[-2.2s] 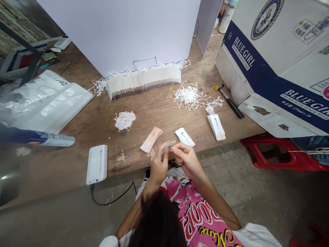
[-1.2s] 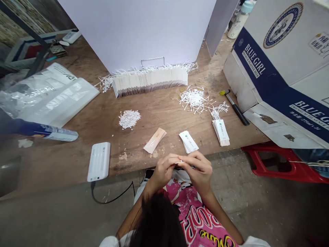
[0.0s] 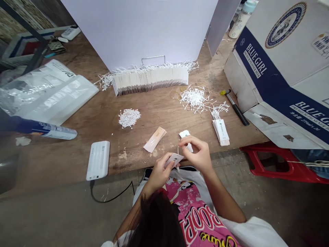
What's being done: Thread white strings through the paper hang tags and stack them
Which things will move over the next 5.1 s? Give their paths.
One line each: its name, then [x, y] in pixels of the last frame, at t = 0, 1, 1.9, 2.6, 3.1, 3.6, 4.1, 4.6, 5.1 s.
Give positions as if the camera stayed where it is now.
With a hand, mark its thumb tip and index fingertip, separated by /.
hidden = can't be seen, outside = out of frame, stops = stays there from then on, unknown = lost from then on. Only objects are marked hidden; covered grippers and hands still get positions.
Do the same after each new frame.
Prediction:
white and peach hang tag pair: [174, 160] [174, 161] [171, 158] [169, 159] [185, 154] [222, 146] [222, 131] stops
white tag string: [178, 150] [194, 154] [183, 153] [177, 154] [189, 152] [231, 127] [216, 112] hidden hidden
white printed hang tag: hidden hidden hidden hidden hidden hidden hidden [188, 139] [197, 139]
left hand: [175, 160]/[178, 159] [178, 160]/[178, 160] [172, 157]/[174, 158] [171, 158]/[173, 159] [181, 157]/[186, 154] [221, 149]/[222, 148] [228, 142]/[231, 146] [176, 140]/[176, 139] [151, 137]/[149, 137]
right hand: [182, 145]/[179, 146] [207, 156]/[207, 152] [180, 168]/[182, 169] [178, 157]/[176, 158] [188, 155]/[190, 156] [233, 121]/[234, 124] [218, 112]/[219, 111] [196, 133]/[197, 132] [197, 139]/[199, 142]

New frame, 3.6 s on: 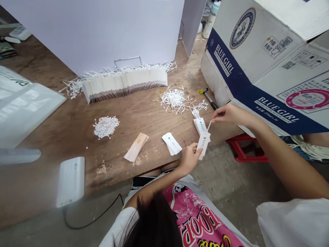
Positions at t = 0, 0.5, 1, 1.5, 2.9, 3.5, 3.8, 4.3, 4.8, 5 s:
white and peach hang tag pair: [203, 145] [203, 130] stops
white tag string: [209, 126] [196, 112] hidden hidden hidden hidden hidden hidden hidden hidden
white printed hang tag: hidden hidden [171, 142] [179, 142] [141, 157] [129, 136] [140, 143] [130, 146] [141, 158] [144, 157]
peach paper hang tag: hidden hidden [138, 144] [135, 145] [143, 172] [127, 135] [139, 143] [129, 145] [140, 158] [143, 157]
white tag string: hidden hidden hidden hidden [167, 100] [162, 128] [164, 147] [168, 162] [141, 138] [159, 149]
left hand: [202, 148]/[204, 147] [209, 139]/[211, 143] [157, 146]/[158, 144] [132, 146]/[130, 146] [139, 151]/[144, 152] [144, 140]/[145, 131] [162, 147]/[162, 145] [149, 144]/[151, 143] [155, 151]/[159, 149] [156, 151]/[161, 149]
right hand: [210, 120]/[212, 122] [198, 111]/[199, 110] [178, 136]/[179, 134] [179, 142]/[182, 144] [167, 99]/[166, 100] [166, 120]/[170, 130] [166, 145]/[169, 152] [176, 179]/[182, 185] [161, 156]/[159, 157] [159, 154]/[162, 151]

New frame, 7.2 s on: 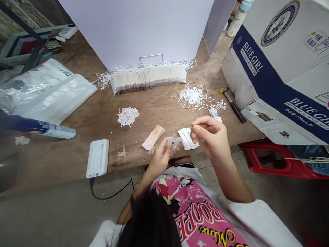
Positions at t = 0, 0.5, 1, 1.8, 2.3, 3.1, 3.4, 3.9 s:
white printed hang tag: [173, 145] [173, 150] [173, 154] [171, 155] [175, 155] [169, 151] [175, 155] [175, 152]
peach paper hang tag: [173, 145] [173, 150] [173, 154] [171, 155] [175, 155] [175, 155] [175, 155] [175, 152]
white tag string: [187, 134] [169, 135] [176, 136] [180, 137] [195, 139] [183, 146] [187, 151] [191, 150]
left hand: [173, 144]/[177, 141] [176, 147]/[179, 143] [176, 150]/[179, 146] [180, 149]/[179, 150] [175, 153]/[174, 147] [165, 153]/[168, 152] [167, 156]/[169, 156] [171, 151]/[172, 151]
right hand: [193, 125]/[193, 123] [175, 134]/[170, 142] [176, 134]/[176, 135] [185, 128]/[182, 119] [198, 132]/[200, 124] [209, 136]/[207, 135] [213, 140]/[210, 138] [217, 146]/[216, 145]

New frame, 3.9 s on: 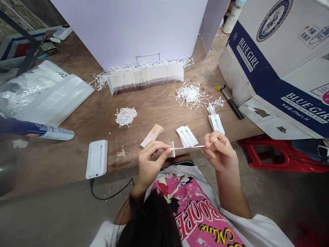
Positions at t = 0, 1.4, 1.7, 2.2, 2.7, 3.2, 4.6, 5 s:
white printed hang tag: [173, 150] [187, 149] [195, 150] [186, 150] [177, 152] [180, 155] [222, 125] [215, 125]
peach paper hang tag: [173, 150] [187, 150] [195, 151] [187, 153] [177, 153] hidden [225, 134] [217, 133]
white tag string: [189, 148] [202, 146] [211, 150] [199, 150] [192, 154] [180, 153] [220, 107] [212, 106]
left hand: [169, 149]/[170, 149] [182, 149]/[180, 149] [189, 152]/[186, 152] [180, 151]/[176, 152] [177, 151]/[175, 151] [181, 152]/[181, 152] [221, 101]/[219, 102] [215, 100]/[215, 100]
right hand: [214, 142]/[213, 142] [228, 138]/[227, 148] [235, 144]/[235, 154] [224, 145]/[227, 146] [216, 165]/[215, 163] [183, 159]/[189, 150] [227, 125]/[225, 122] [221, 121]/[220, 119]

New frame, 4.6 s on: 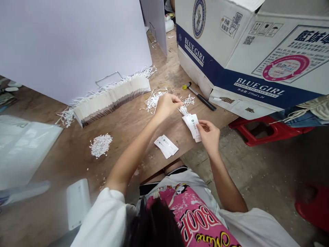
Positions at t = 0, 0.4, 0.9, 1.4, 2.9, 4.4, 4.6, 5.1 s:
white printed hang tag: hidden hidden [168, 145] [166, 148] [132, 179] [132, 154] [129, 158] [142, 161]
peach paper hang tag: hidden hidden [132, 157] [130, 157] [126, 164] [123, 142] [119, 146] [138, 147]
white tag string: hidden hidden hidden hidden [154, 115] [135, 139] [139, 138] [151, 148]
left hand: [183, 104]/[182, 105] [183, 101]/[183, 101] [146, 109]/[148, 107] [130, 155]/[129, 153] [128, 171]/[129, 169] [142, 161]/[149, 162] [144, 163]/[147, 164] [153, 166]/[155, 167]
right hand: [197, 124]/[196, 121] [194, 120]/[193, 118] [171, 148]/[172, 143] [168, 149]/[172, 151] [155, 118]/[153, 118] [111, 95]/[120, 103] [121, 97]/[133, 105] [136, 91]/[145, 101]

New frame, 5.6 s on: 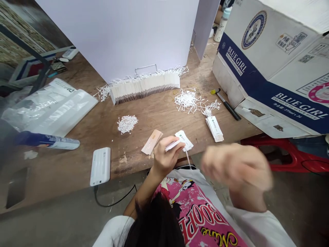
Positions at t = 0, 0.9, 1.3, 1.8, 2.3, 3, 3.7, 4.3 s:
white printed hang tag: [173, 145] [165, 146] [174, 149] [178, 153] [182, 155] [180, 154] [172, 155] [172, 158]
peach paper hang tag: [173, 143] [165, 145] [174, 149] [177, 151] [182, 154] [180, 153] [172, 154] [172, 157]
white tag string: [188, 158] [173, 148] [177, 148] [181, 153] [183, 179] [191, 150] [178, 149] [177, 149]
left hand: [181, 146]/[184, 144] [168, 148]/[165, 139] [170, 153]/[175, 147] [173, 156]/[179, 150] [178, 160]/[185, 153] [177, 157]/[183, 154] [175, 154]/[176, 154] [175, 157]/[177, 156]

